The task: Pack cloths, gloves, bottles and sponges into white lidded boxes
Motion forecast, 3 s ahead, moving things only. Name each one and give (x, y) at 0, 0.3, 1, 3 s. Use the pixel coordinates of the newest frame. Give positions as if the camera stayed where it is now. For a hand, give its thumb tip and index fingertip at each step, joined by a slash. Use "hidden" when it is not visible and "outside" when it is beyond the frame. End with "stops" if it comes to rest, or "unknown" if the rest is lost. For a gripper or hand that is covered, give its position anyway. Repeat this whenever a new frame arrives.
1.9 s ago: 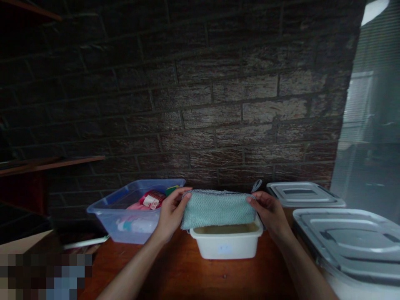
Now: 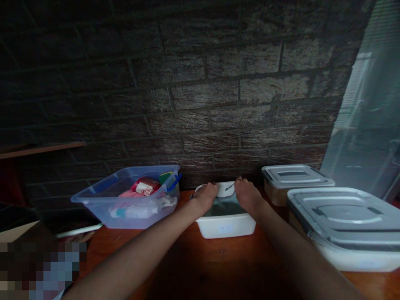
green cleaning cloth: (224, 208) (224, 219) (227, 231) (228, 238)
left hand: (219, 197)/(216, 192) (210, 205)/(213, 206) (212, 211)/(217, 216) (219, 235)/(224, 236)
right hand: (242, 187)/(238, 185) (245, 198)/(240, 198) (240, 207)/(234, 204) (235, 234)/(232, 230)

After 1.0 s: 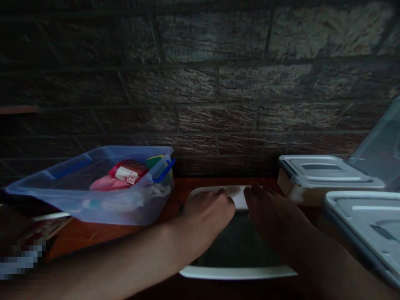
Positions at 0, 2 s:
left hand: (216, 213)/(222, 219) (223, 241)/(228, 240)
right hand: (255, 211)/(246, 204) (245, 242)/(239, 235)

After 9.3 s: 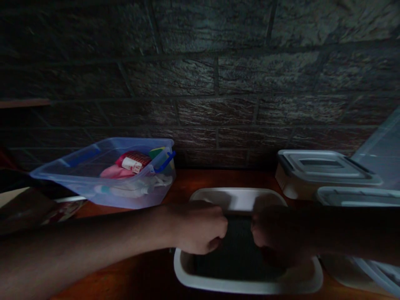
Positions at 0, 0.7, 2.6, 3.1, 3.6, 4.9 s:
green cleaning cloth: (238, 250) (210, 227) stops
red roll pack with white label: (134, 163) (134, 163) hidden (125, 163) hidden (217, 139)
left hand: (216, 242)/(212, 248) (208, 195)/(204, 203) unknown
right hand: (268, 255)/(270, 249) (250, 206)/(254, 208) (153, 163)/(152, 167) (150, 168)/(153, 165) (174, 127)/(178, 121) unknown

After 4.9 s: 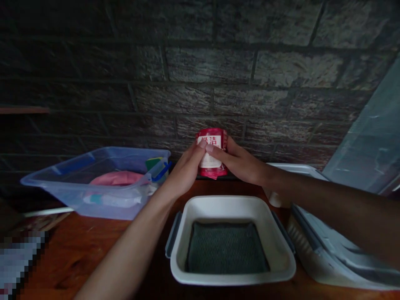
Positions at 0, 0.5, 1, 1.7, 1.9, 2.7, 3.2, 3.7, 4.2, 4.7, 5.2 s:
red roll pack with white label: (212, 152) (211, 155) (208, 152) (189, 141) (189, 142) (212, 158) (209, 159) (209, 158) (210, 160) (207, 155) (211, 155)
left hand: (205, 142)/(216, 139) (219, 157)/(219, 149) (216, 153)/(217, 149) (195, 144)/(198, 139) (197, 145)/(199, 139) (212, 154)/(211, 140) (205, 147)/(207, 141) (204, 147)/(206, 139) (206, 149)/(208, 139) (207, 148)/(206, 133) (211, 150)/(210, 138)

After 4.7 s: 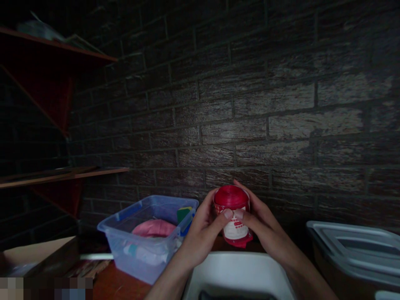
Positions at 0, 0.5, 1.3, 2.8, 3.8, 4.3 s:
red roll pack with white label: (233, 216) (237, 215) (232, 201) (231, 215) (233, 221) (234, 221)
left hand: (233, 210)/(231, 192) (236, 211)/(235, 195) (233, 210)/(234, 195) (225, 203)/(227, 194) (222, 201)/(229, 198) (229, 207)/(226, 191)
right hand: (237, 211)/(236, 183) (244, 199)/(238, 183) (236, 208)/(232, 188) (239, 208)/(237, 184) (243, 199)/(234, 186) (241, 199)/(233, 188)

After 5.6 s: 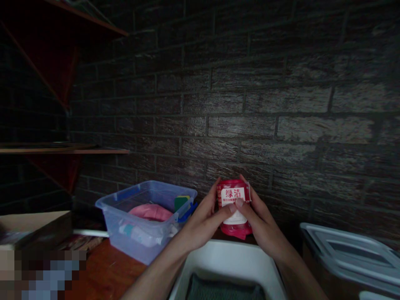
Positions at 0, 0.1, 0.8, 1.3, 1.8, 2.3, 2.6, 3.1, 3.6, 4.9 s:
red roll pack with white label: (234, 208) (235, 208) (237, 205) (233, 193) (230, 192) (231, 194) (230, 194) (229, 192) (232, 193) (228, 200)
left hand: (234, 203)/(227, 179) (234, 203)/(228, 180) (236, 207)/(228, 176) (232, 196)/(231, 176) (221, 188)/(228, 176) (229, 194)/(229, 178) (232, 197)/(232, 180) (231, 195)/(226, 174) (237, 201)/(234, 179) (223, 189)/(223, 176)
right hand: (240, 200)/(241, 178) (242, 199)/(242, 178) (244, 196)/(244, 177) (237, 202)/(241, 173) (243, 198)/(241, 176) (233, 215)/(239, 174) (234, 213)/(239, 175) (235, 207)/(246, 172) (231, 212)/(232, 182) (228, 219)/(227, 187)

